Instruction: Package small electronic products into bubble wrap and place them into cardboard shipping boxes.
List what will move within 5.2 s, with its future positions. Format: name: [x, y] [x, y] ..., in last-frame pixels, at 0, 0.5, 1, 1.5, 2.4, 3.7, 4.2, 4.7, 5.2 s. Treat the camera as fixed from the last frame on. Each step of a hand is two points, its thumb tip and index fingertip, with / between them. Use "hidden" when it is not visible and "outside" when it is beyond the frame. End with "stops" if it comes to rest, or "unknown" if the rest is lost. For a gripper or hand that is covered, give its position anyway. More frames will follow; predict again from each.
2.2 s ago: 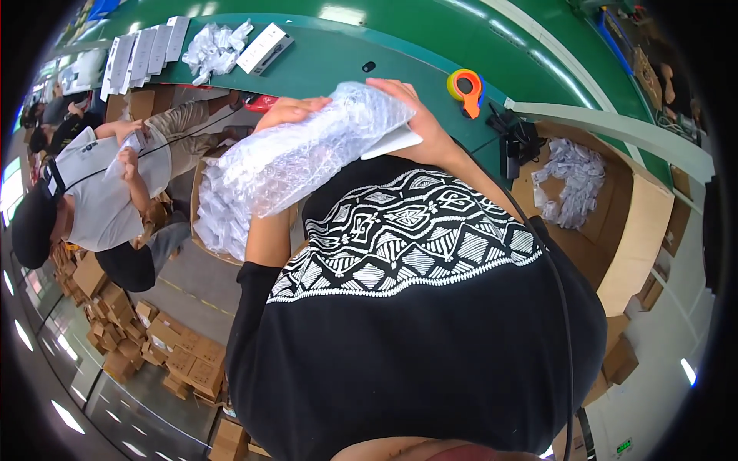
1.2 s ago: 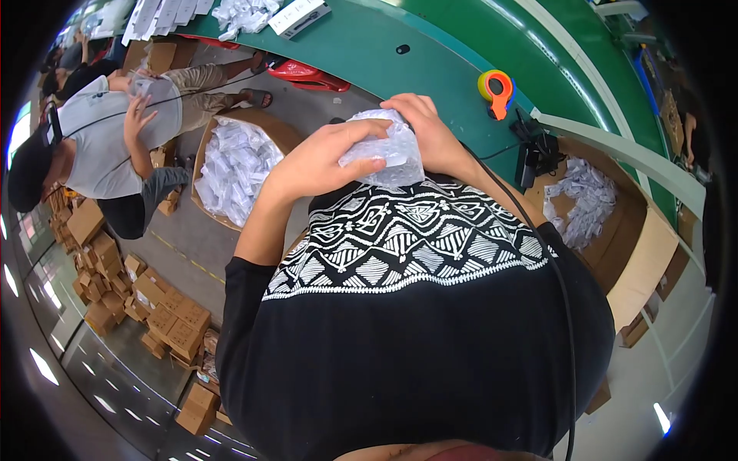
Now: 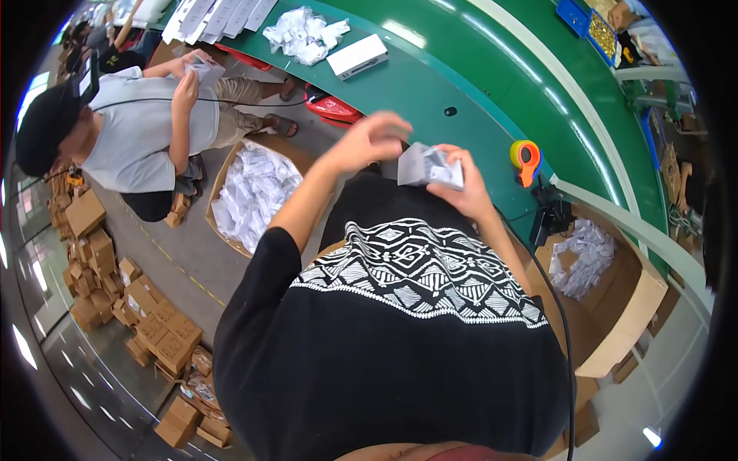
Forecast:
bubble-wrapped product: [432, 165] [471, 193] [457, 166] [436, 162] hidden hidden hidden hidden hidden
white product box: [429, 168] [457, 189] [455, 172] [433, 167] [433, 175] [442, 169] [478, 132] [464, 154] [466, 167]
small bagged white accessory: hidden hidden [363, 128] [404, 115] [434, 146] [443, 152] hidden hidden hidden
left hand: [401, 143]/[405, 136] [324, 71]/[315, 71] [367, 104]/[370, 105] [407, 127]/[416, 112] [425, 150]/[429, 139] [429, 156]/[452, 132] [463, 169]/[469, 88] [460, 169]/[461, 91] [470, 165]/[486, 121]
right hand: [430, 187]/[448, 164] [451, 203]/[480, 193] [446, 181]/[472, 166] [427, 182]/[449, 146] [432, 175]/[451, 149] [439, 175]/[473, 126] [472, 149]/[517, 120] [486, 152]/[503, 141] [506, 158]/[517, 149]

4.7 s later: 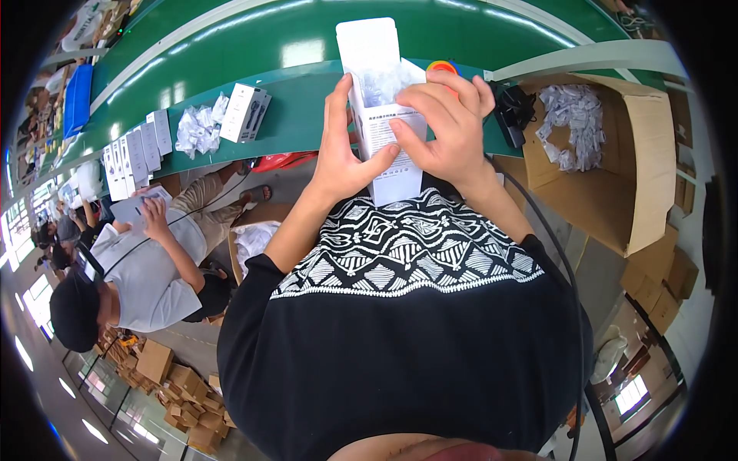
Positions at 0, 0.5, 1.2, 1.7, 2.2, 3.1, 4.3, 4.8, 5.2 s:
white product box: [387, 133] [395, 145] [398, 153] [405, 149] [392, 161] [411, 80] [389, 110] [395, 116] [397, 116]
white product box: [255, 114] [255, 114] [255, 114] [255, 114] [255, 114] [279, 110] [345, 121] [351, 119] [368, 129]
white product box: [240, 113] [240, 113] [240, 113] [240, 113] [240, 113] [265, 110] [302, 120] [302, 120] [308, 116]
left hand: [396, 147]/[346, 79] [403, 137]/[386, 88] [397, 120]/[387, 95] [409, 122]/[396, 88] [395, 123]/[387, 97] [266, 114]/[253, 108] [353, 137]/[338, 110] [359, 137]/[335, 108] [334, 126]/[315, 102]
right hand: [404, 117]/[409, 96] [426, 107]/[429, 91] [418, 95]/[405, 90] [421, 101]/[407, 92] [416, 130]/[396, 114] [418, 109]/[429, 86] [392, 138]/[406, 119] [401, 137]/[411, 125] [406, 136]/[412, 124]

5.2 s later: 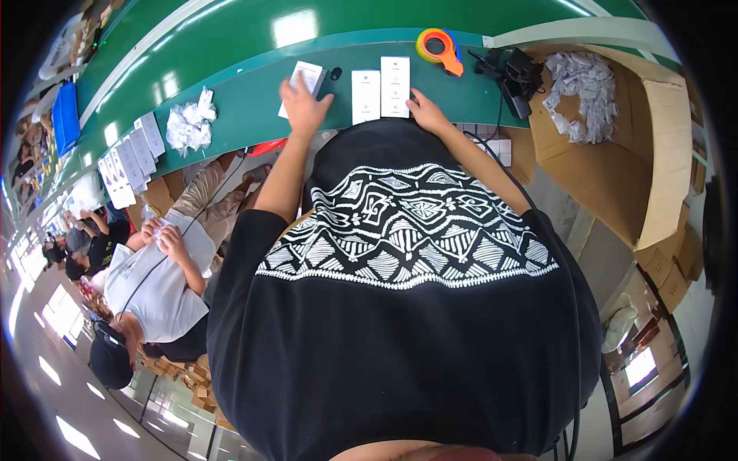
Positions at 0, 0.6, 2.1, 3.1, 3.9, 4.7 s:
white product box: [395, 86] [394, 93] [445, 70] [419, 96] stops
white product box: [366, 96] [367, 95] [400, 73] [367, 101] stops
white product box: [302, 89] [339, 96] [376, 75] [344, 105] stops
white product box: hidden hidden hidden [132, 170] [284, 109] [321, 177]
left hand: [330, 95]/[307, 73] [349, 116]/[326, 100] [374, 95]/[354, 72] [144, 182]/[147, 178] [286, 159]/[262, 169] [267, 252]/[267, 253]
right hand: [406, 100]/[411, 87] [408, 106]/[413, 94] [453, 91]/[467, 94] [484, 121]/[482, 125] [346, 140]/[344, 59] [321, 183]/[317, 165]

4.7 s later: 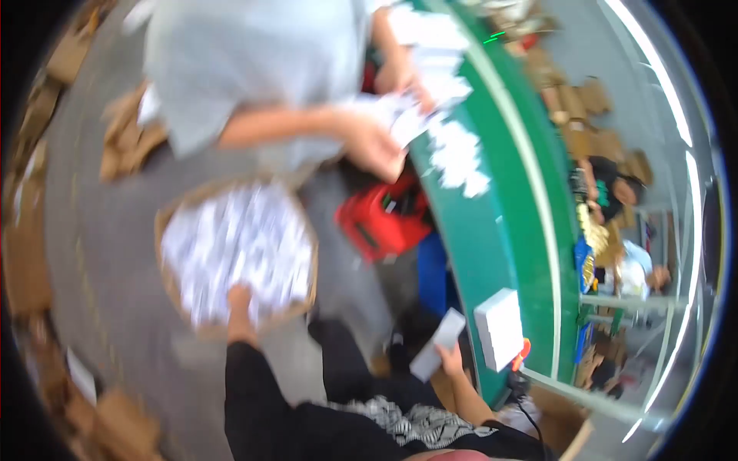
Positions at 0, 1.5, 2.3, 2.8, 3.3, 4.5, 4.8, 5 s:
white product box: [438, 343] [566, 397] [585, 399] [597, 398] [604, 402] [583, 365] [581, 356] [583, 356]
bubble-wrapped product: hidden [541, 438] [632, 388] [623, 396] [612, 403] [598, 357] [595, 347] [597, 347]
small bagged white accessory: hidden hidden hidden hidden hidden hidden [513, 249] [522, 263]
left hand: [249, 286]/[244, 285] [534, 450]/[544, 434] [635, 391]/[640, 371] [617, 400]/[630, 392] [609, 403]/[618, 399] [508, 233]/[502, 223] [504, 258]/[504, 245] [516, 269]/[519, 255]
right hand: [437, 347]/[445, 335] [580, 390]/[582, 376] [585, 398]/[595, 385] [590, 406]/[613, 378] [601, 408]/[619, 374] [599, 366]/[590, 354] [598, 352]/[589, 342] [599, 352]/[590, 343]

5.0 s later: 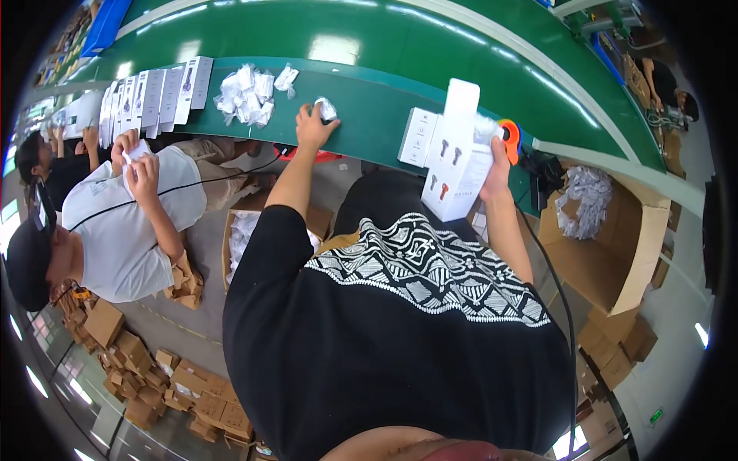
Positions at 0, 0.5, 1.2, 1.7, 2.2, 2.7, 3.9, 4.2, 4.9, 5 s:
white product box: [460, 165] [502, 161] [520, 176] [522, 205] [513, 215] [525, 229] [525, 228] [519, 220] [504, 217] [505, 210]
bubble-wrapped product: [485, 130] [471, 132] hidden hidden hidden hidden hidden hidden hidden hidden
small bagged white accessory: [325, 109] [411, 104] [481, 118] hidden hidden hidden hidden hidden hidden hidden
left hand: [323, 122]/[313, 110] [387, 65]/[402, 65] [471, 102]/[469, 99] [477, 155]/[480, 145] [467, 160]/[468, 136] [475, 165]/[480, 149] [472, 173]/[470, 145] [475, 167]/[475, 144] [477, 176]/[473, 153] [477, 158]/[470, 138]
right hand: [491, 140]/[471, 129] [469, 157]/[476, 115] [462, 158]/[475, 104] [474, 159]/[504, 117] [476, 164]/[487, 132] [480, 175]/[482, 142] [499, 168]/[478, 154] [494, 173]/[481, 153] [478, 174]/[477, 150] [474, 168]/[471, 146]

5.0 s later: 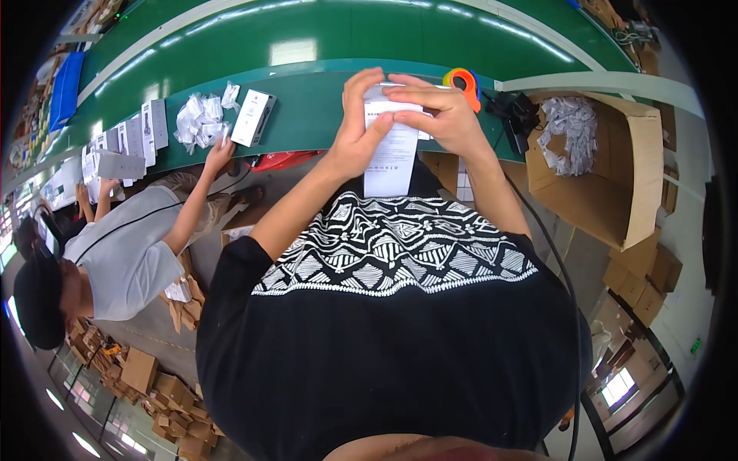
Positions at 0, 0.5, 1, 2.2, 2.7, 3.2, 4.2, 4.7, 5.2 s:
white product box: [449, 119] [449, 119] [449, 119] [423, 121] [424, 121] [420, 110] [406, 116] [421, 116] [407, 109]
white product box: hidden hidden [374, 111] [346, 111] [346, 111] [344, 109] [350, 116] [364, 101] [329, 102]
white product box: [391, 148] [343, 117] [327, 94] [327, 94] [327, 94] [323, 91] [318, 109] [318, 109] [290, 100]
white product box: [253, 118] [253, 118] [299, 110] [281, 92] [401, 95] [397, 84] stops
left hand: [395, 111]/[383, 93] [303, 88]/[291, 81] [320, 128]/[286, 120] [296, 125]/[267, 111] [398, 126]/[373, 107] [338, 108]/[325, 89] [353, 127]/[340, 111] [368, 110]/[358, 87] [331, 103]/[310, 85]
right hand: [404, 124]/[393, 102] [345, 98]/[350, 75] [353, 108]/[360, 85] [421, 131]/[434, 122] [419, 127]/[431, 119] [420, 119]/[427, 111] [423, 116]/[411, 119] [436, 118]/[419, 119] [428, 114]/[417, 119]

